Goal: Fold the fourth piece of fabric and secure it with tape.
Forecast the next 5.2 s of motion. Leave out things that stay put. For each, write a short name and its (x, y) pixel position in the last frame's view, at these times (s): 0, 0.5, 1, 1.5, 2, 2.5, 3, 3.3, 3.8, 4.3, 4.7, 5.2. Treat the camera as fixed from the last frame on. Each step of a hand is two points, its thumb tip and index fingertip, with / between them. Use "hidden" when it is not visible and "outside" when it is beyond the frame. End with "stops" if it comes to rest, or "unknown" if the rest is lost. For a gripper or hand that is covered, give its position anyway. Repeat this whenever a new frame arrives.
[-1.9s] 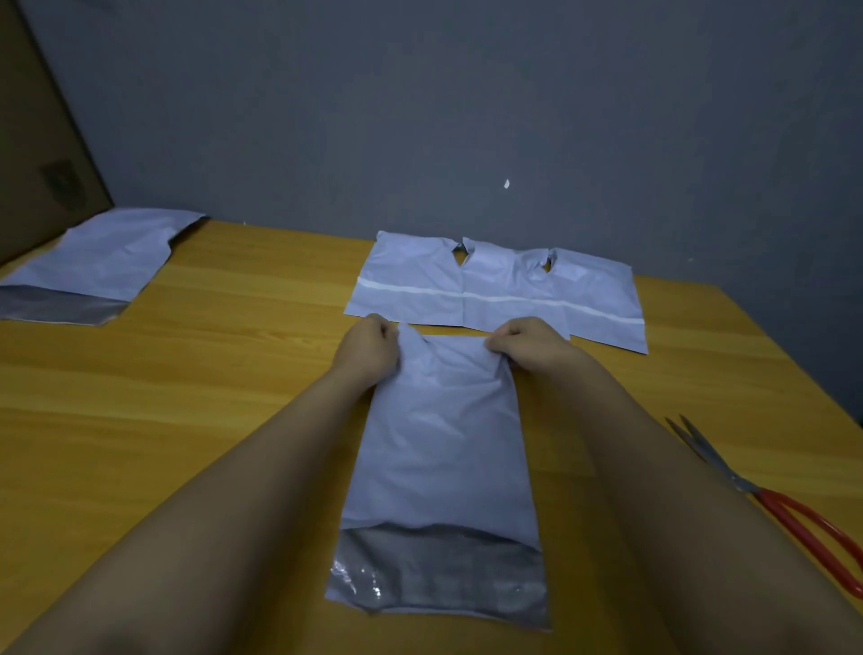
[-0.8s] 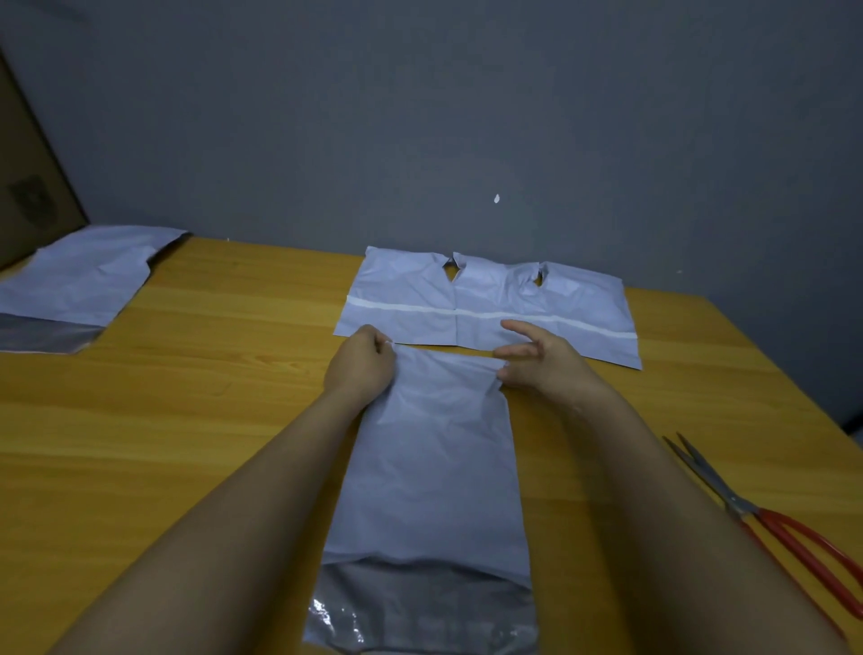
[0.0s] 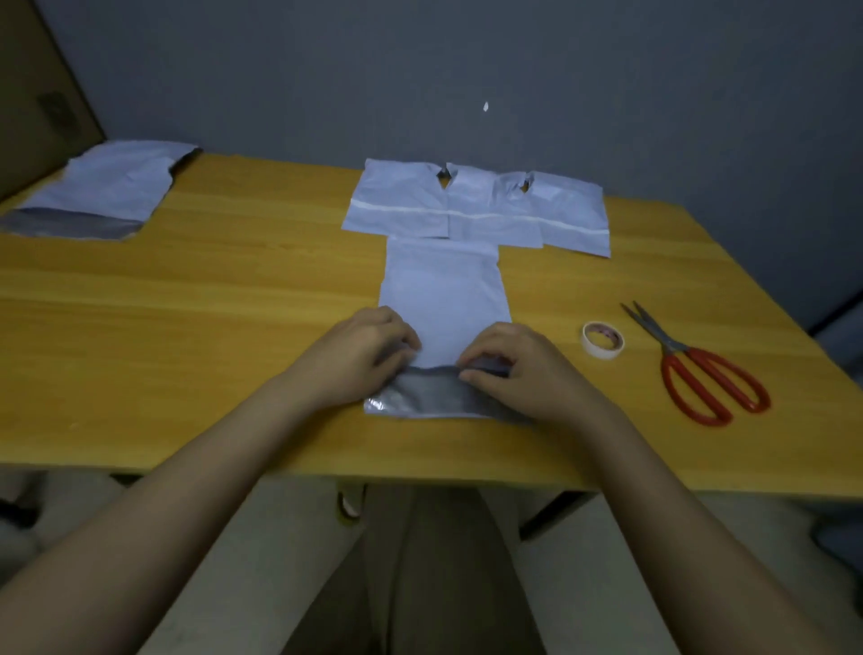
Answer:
left hand: (409, 354)/(413, 348) (434, 431)/(427, 367) (406, 353)/(408, 358) (404, 342)/(383, 312) (398, 356)/(395, 324) (429, 358)/(414, 314) (443, 361)/(418, 318) (438, 359)/(431, 325) (433, 344)/(407, 343) (421, 340)/(412, 341) (408, 341)/(392, 343) (429, 348)/(435, 338)
right hand: (462, 374)/(457, 367) (484, 390)/(482, 393) (501, 359)/(496, 365) (499, 338)/(526, 356) (499, 343)/(503, 310) (475, 366)/(478, 330) (463, 360)/(460, 324) (473, 341)/(458, 300) (445, 353)/(446, 316) stops

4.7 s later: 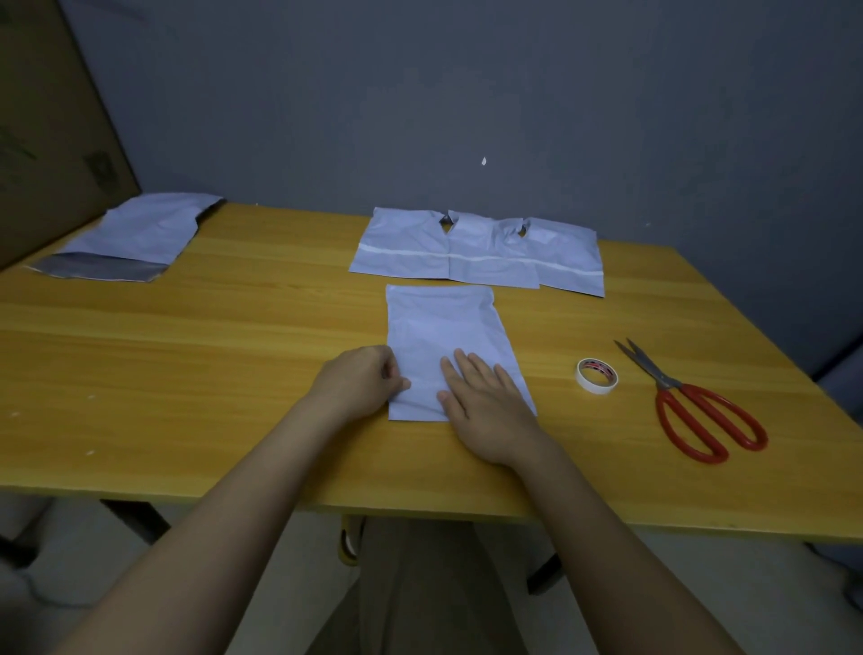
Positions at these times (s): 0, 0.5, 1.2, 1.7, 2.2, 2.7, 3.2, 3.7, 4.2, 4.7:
small white tape roll: (597, 375) (597, 375) (597, 375) (594, 378) (486, 328) (458, 315) (447, 321) (441, 335) (444, 336) (465, 319)
left hand: (407, 377)/(391, 379) (426, 384)/(432, 375) (426, 394)/(433, 374) (429, 412)/(433, 381) (465, 331)/(468, 299) (442, 299)/(447, 303) (426, 307)/(429, 316) (418, 330)/(421, 337) (415, 338)/(420, 345) (373, 334)/(369, 305)
right hand: (442, 389)/(443, 353) (443, 388)/(443, 355) (496, 401)/(495, 369) (579, 382)/(582, 369) (491, 345)/(498, 308) (461, 329)/(467, 296) (441, 332)/(438, 331) (429, 341)/(433, 321) (432, 334)/(430, 325) (442, 314)/(446, 325)

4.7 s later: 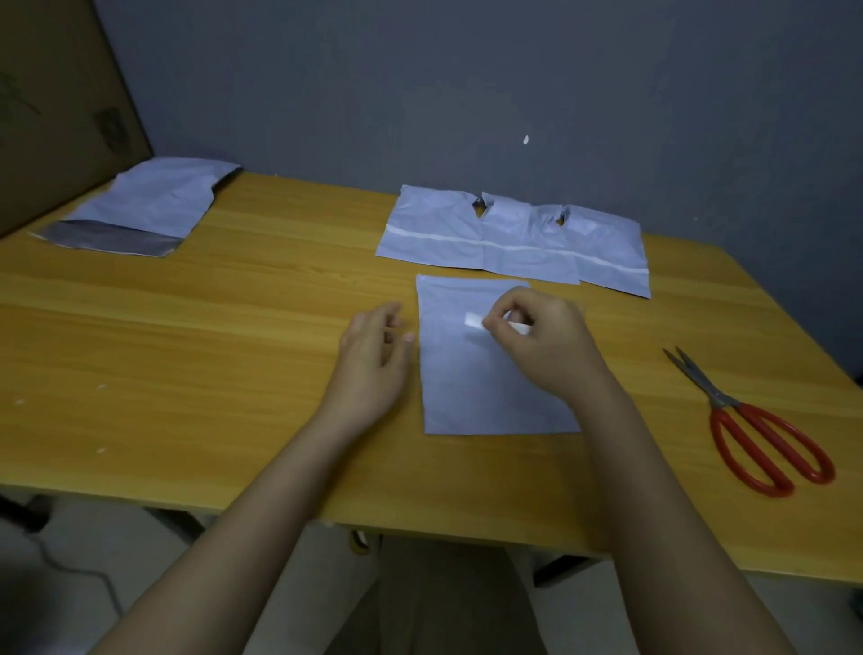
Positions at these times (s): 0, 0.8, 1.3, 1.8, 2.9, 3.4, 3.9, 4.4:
small white tape roll: (515, 324) (474, 375) (482, 370) (472, 371) (462, 375) stops
left hand: (409, 333)/(404, 300) (443, 414)/(434, 357) (441, 422)/(427, 404) (434, 421)/(434, 417) (429, 419)/(430, 414) (429, 418)/(427, 421) (430, 418)/(428, 419) (426, 407)/(420, 413)
right hand: (489, 316)/(493, 329) (440, 372)/(449, 375) (450, 356)/(461, 364) (443, 365)/(452, 373) (433, 373)/(438, 380) (434, 374)/(442, 381) (433, 371)/(442, 378) (432, 358)/(460, 383)

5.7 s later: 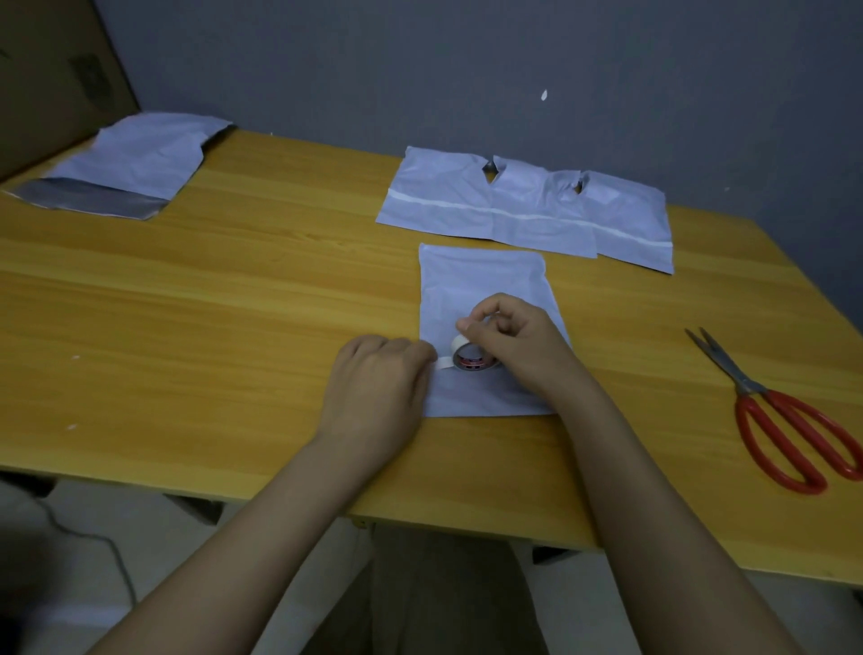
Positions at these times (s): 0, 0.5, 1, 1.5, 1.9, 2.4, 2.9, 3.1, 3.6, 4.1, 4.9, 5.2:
small white tape roll: (473, 351) (473, 351) (471, 350) (470, 348) (477, 348) (487, 345) (497, 348) stops
left hand: (427, 361)/(418, 376) (437, 377)/(426, 372) (438, 381)/(422, 370) (438, 380)/(423, 373) (438, 380)/(422, 375) (437, 379)/(421, 376) (436, 379)/(419, 377) (435, 380)/(420, 376) (437, 380)/(421, 381) (455, 383)/(428, 372) (475, 375)/(452, 393) (464, 381)/(449, 390)
right hand: (458, 318)/(471, 330) (462, 316)/(476, 346) (462, 317)/(472, 332) (455, 327)/(472, 333) (460, 324)/(479, 332) (469, 317)/(485, 322) (482, 321)/(484, 316) (484, 323)/(482, 317) (480, 327)/(471, 327) (474, 327)/(468, 326) (476, 329)/(480, 324) (496, 317)/(490, 329)

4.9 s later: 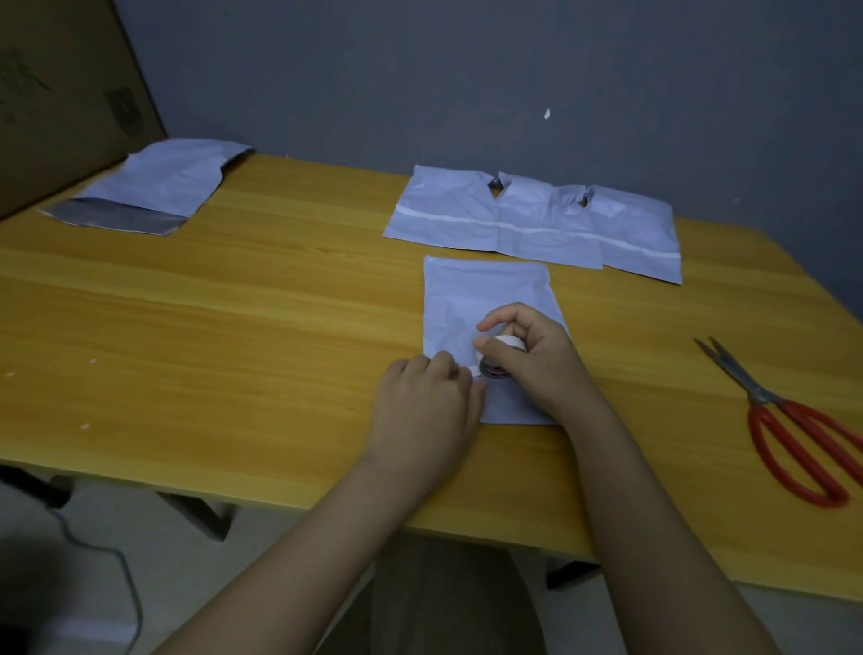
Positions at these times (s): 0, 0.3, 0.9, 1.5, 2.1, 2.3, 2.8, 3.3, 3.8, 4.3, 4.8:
small white tape roll: (502, 357) (501, 356) (500, 357) (497, 357) (506, 353) (509, 350) (527, 350) (526, 355) stops
left hand: (476, 380)/(455, 399) (466, 386)/(452, 397) (464, 391)/(451, 395) (467, 390)/(448, 380) (465, 389)/(448, 376) (465, 390)/(448, 376) (465, 390)/(447, 377) (463, 389)/(447, 376) (462, 390)/(444, 379) (462, 393)/(445, 385) (478, 402)/(459, 350)
right hand: (477, 335)/(481, 330) (498, 324)/(491, 335) (497, 325)/(512, 361) (494, 321)/(510, 356) (502, 312)/(523, 311) (506, 312)/(528, 298) (510, 316)/(533, 292) (507, 326)/(520, 306) (510, 325)/(521, 305) (504, 329)/(512, 317) (502, 331)/(505, 318)

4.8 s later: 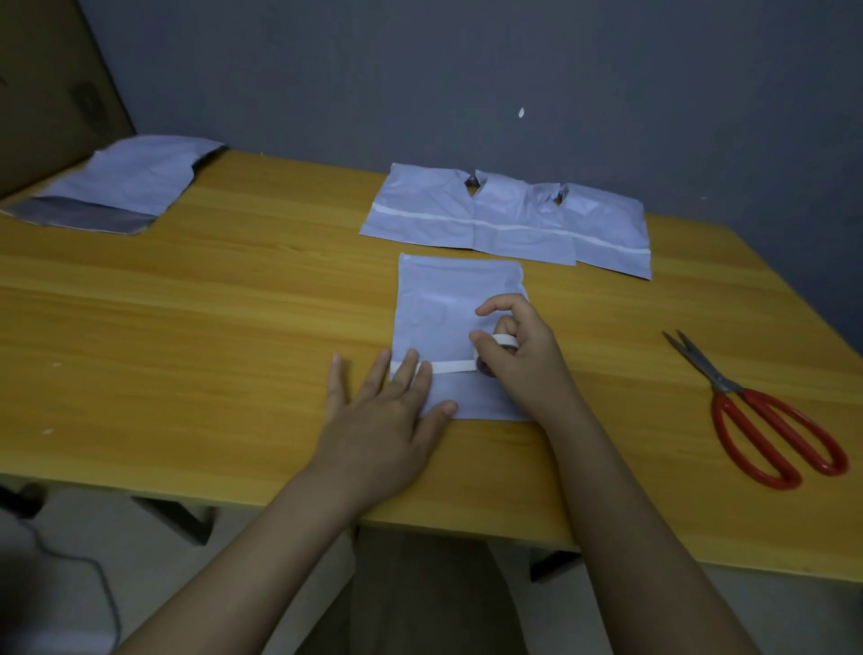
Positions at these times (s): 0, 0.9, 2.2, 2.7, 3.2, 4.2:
left hand: (450, 397)/(433, 347) (474, 394)/(455, 341) (477, 381)/(459, 331) stops
right hand: (475, 327)/(478, 314) (473, 329)/(481, 314) (508, 323)/(491, 328) (496, 320)/(493, 327) (485, 324)/(496, 332) (493, 327)/(505, 336)

